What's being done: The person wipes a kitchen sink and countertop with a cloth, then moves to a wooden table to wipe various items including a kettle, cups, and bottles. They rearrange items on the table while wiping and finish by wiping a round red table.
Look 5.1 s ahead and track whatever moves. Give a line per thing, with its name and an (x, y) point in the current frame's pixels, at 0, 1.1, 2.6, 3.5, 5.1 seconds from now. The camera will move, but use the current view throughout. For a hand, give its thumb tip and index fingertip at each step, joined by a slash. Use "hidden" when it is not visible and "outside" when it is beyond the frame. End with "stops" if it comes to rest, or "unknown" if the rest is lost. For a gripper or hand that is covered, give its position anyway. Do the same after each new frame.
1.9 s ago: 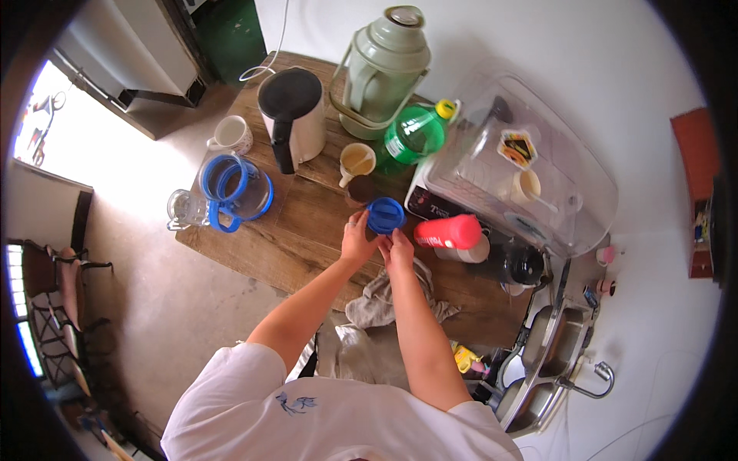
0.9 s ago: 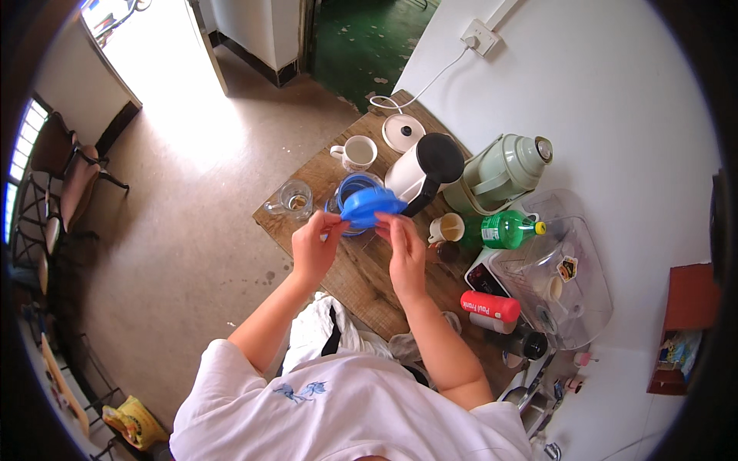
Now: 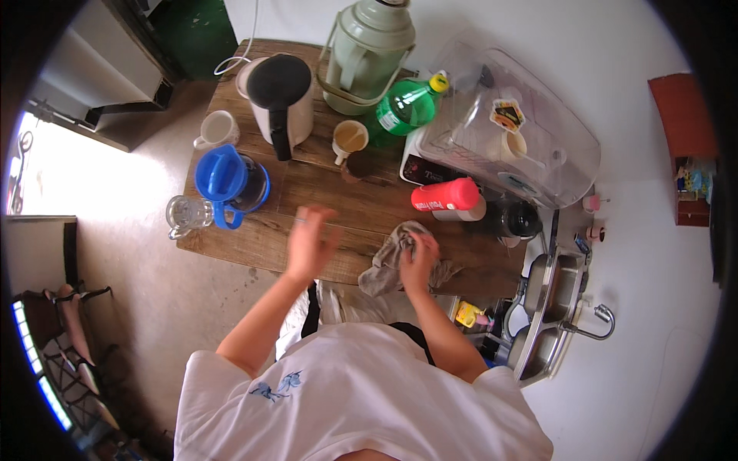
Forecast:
gray cloth: (394, 260) (366, 190) (351, 187) (337, 205) (401, 100)
left hand: (335, 231)/(331, 215) (365, 220)/(363, 194) (355, 206)/(338, 181) (328, 225)/(330, 202) (350, 104)/(342, 76)
right hand: (404, 250)/(412, 233) (373, 183)/(378, 162) (355, 197)/(361, 180) (341, 232)/(328, 222) (387, 111)/(400, 81)

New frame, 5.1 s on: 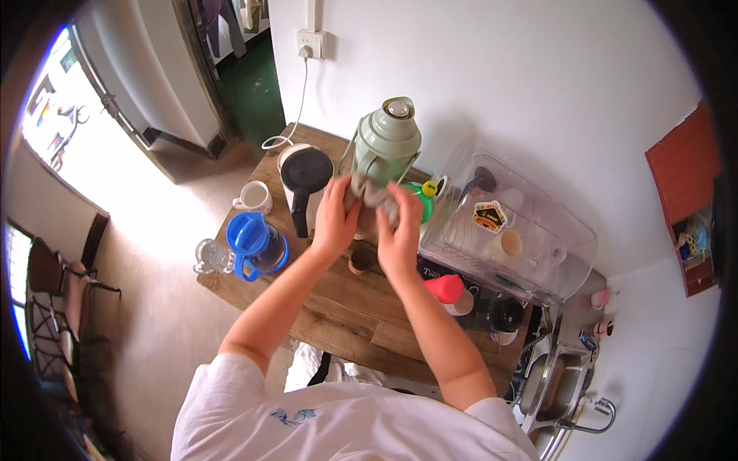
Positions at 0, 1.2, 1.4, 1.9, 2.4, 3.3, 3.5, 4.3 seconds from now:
gray cloth: (369, 205) (375, 133) (370, 149) (376, 122) (386, 155) (339, 290) (368, 307) (380, 297)
green soda bottle with yellow cap: (420, 202) (420, 202) (420, 202) (420, 202) (420, 202) (421, 280) (447, 338) (486, 345)
left hand: (356, 201)/(352, 178) (356, 138)/(363, 111) (350, 149)/(364, 127) (365, 132)/(358, 99) (386, 174)/(386, 138) (333, 296)/(333, 275) (362, 315)/(368, 292) (379, 296)/(376, 280)
right hand: (382, 211)/(393, 187) (370, 136)/(401, 127) (367, 158)/(394, 127) (377, 135)/(399, 115) (390, 161)/(405, 144) (467, 292)/(474, 271) (477, 347)/(485, 330) (516, 351)/(531, 341)

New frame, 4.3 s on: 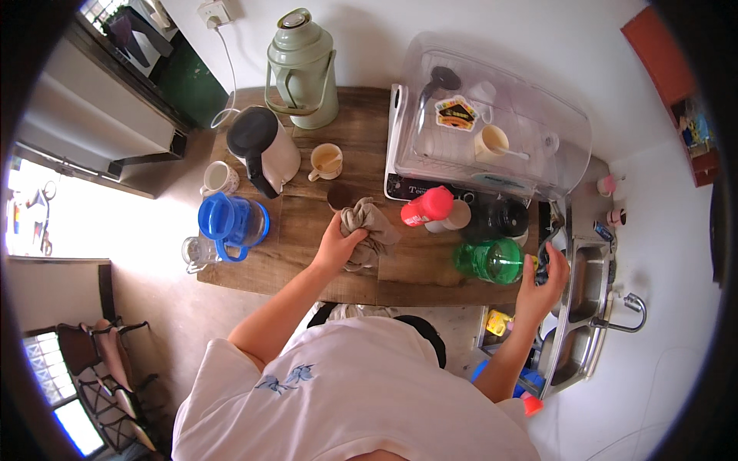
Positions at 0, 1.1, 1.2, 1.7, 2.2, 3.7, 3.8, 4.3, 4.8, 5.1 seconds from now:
gray cloth: (368, 230) (371, 105) (374, 106) (373, 151) (375, 112) (355, 128) (362, 118) (353, 156) (372, 200) (351, 244)
left hand: (365, 230)/(359, 214) (307, 219)/(302, 199) (313, 221)/(311, 199) (378, 160)/(372, 144) (381, 134)/(377, 117) (355, 147)/(358, 127) (360, 137)/(363, 117) (371, 187)/(362, 163) (382, 232)/(381, 209) (355, 269)/(351, 245)
right hand: (528, 259)/(542, 246) (353, 122)/(360, 107) (354, 126)/(361, 110) (355, 170)/(362, 154) (353, 132)/(361, 118) (355, 165)/(365, 147) (359, 149)/(372, 133) (361, 201)/(368, 180) (366, 260)/(375, 234) (365, 290)/(360, 265)

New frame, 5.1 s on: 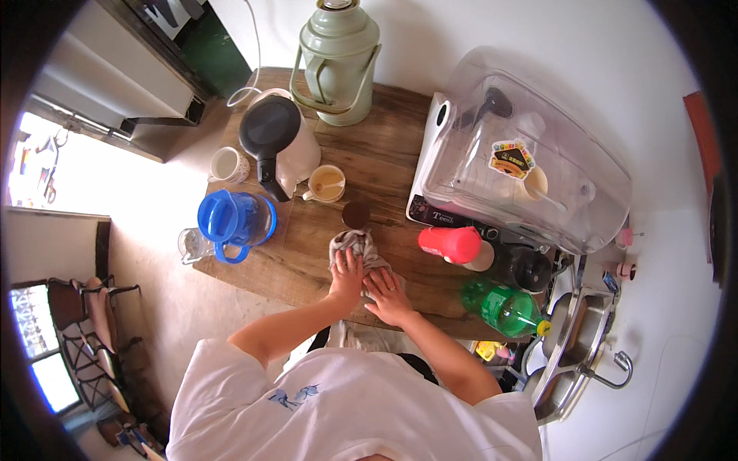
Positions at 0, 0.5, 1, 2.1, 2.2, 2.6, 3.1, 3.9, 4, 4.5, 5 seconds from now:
gray cloth: (360, 256) (329, 259) stops
small jar with brown lid: (356, 214) (356, 214) (371, 222) (384, 226) stops
green soda bottle with yellow cap: (505, 309) (505, 309) (505, 309) (505, 309) (505, 309) (505, 309) (505, 309) (518, 360) (517, 356) (401, 140) (404, 151)
pale green thermos: (338, 62) (338, 62) (338, 62) (349, 58) (357, 58) (392, 69) (379, 70) stops
cream cup of tea with spoon: (326, 184) (326, 184) (339, 186) (361, 204) stops
left hand: (358, 281)/(359, 255) (316, 226)/(299, 198) (327, 209)/(322, 181) (335, 88)/(311, 31) (343, 89)/(319, 32) (378, 100)/(352, 40) (450, 285)/(461, 244) (489, 395)/(538, 361) (485, 393)/(545, 370) (390, 155)/(398, 94) (400, 151)/(409, 109)
right hand: (366, 306)/(365, 279) (339, 254)/(339, 236) (367, 231)/(367, 209) (379, 64)/(394, 44) (387, 65)/(403, 46) (423, 85)/(445, 70) (432, 333)/(447, 321) (555, 372)/(569, 350) (568, 382)/(587, 356) (428, 100)/(433, 86) (418, 119)/(434, 101)

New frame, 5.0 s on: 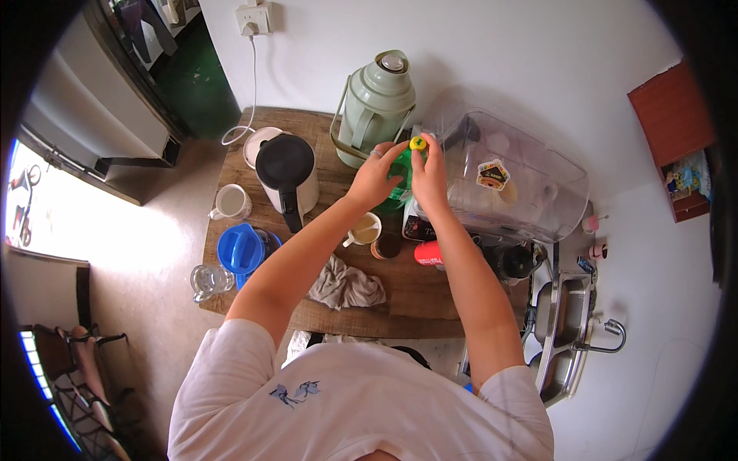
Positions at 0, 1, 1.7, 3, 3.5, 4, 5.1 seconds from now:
gray cloth: (345, 286) (345, 286) (327, 273) (318, 298) (268, 305) (248, 307) (248, 307)
blue pitcher lid: (241, 248) (241, 248) (241, 248) (241, 248) (241, 248) (254, 242) (320, 247)
clear pitcher with blue handle: (265, 247) (265, 247) (265, 247) (265, 247) (265, 247) (261, 256) (314, 259)
white kettle with black lid: (287, 175) (292, 173) (314, 178) stops
left hand: (398, 179)/(405, 143) (278, 155)/(263, 162) (338, 282)/(320, 260) (335, 322)/(320, 300) (277, 311)/(262, 289) (283, 283)/(274, 274) (338, 286)/(333, 278)
right hand: (412, 151)/(422, 135) (295, 222)/(292, 205) (348, 307)/(342, 284) (350, 332)/(336, 311) (271, 297)/(276, 284) (274, 273)/(277, 271) (335, 279)/(337, 274)

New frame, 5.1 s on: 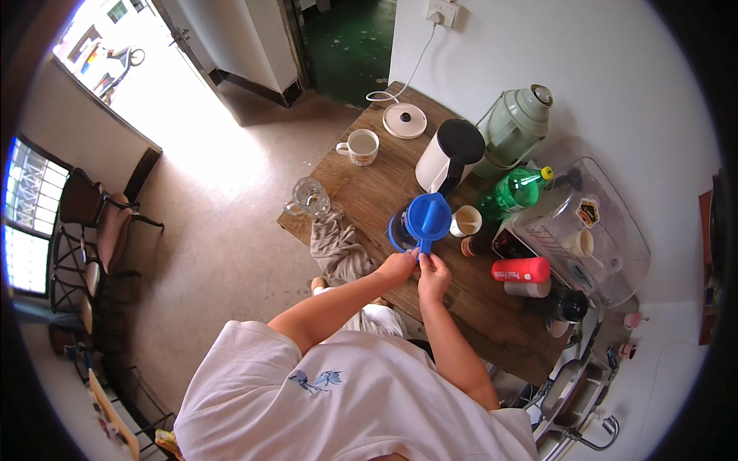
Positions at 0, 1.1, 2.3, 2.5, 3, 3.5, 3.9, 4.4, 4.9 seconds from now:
gray cloth: (338, 249) (338, 249) (338, 249) (338, 249) (338, 249) (338, 249) (340, 241) (342, 174) (373, 127)
white ceramic mug: (361, 146) (368, 150) (395, 149) stops
clear glass mug: (309, 197) (309, 197) (309, 197) (311, 198) (334, 193) (375, 177) stops
left hand: (419, 264)/(417, 255) (348, 160)/(353, 152) (293, 204)/(297, 199) (292, 227)/(296, 215) (317, 212)/(316, 214) (357, 193)/(356, 185) (347, 277)/(355, 245) (342, 197)/(349, 172) (371, 145)/(385, 127)
right hand: (422, 254)/(424, 252) (361, 189)/(382, 173) (328, 242)/(348, 217) (309, 231)/(331, 189) (330, 213)/(355, 175) (370, 196)/(394, 172) (348, 288)/(352, 272) (318, 214)/(345, 201) (343, 150)/(369, 147)

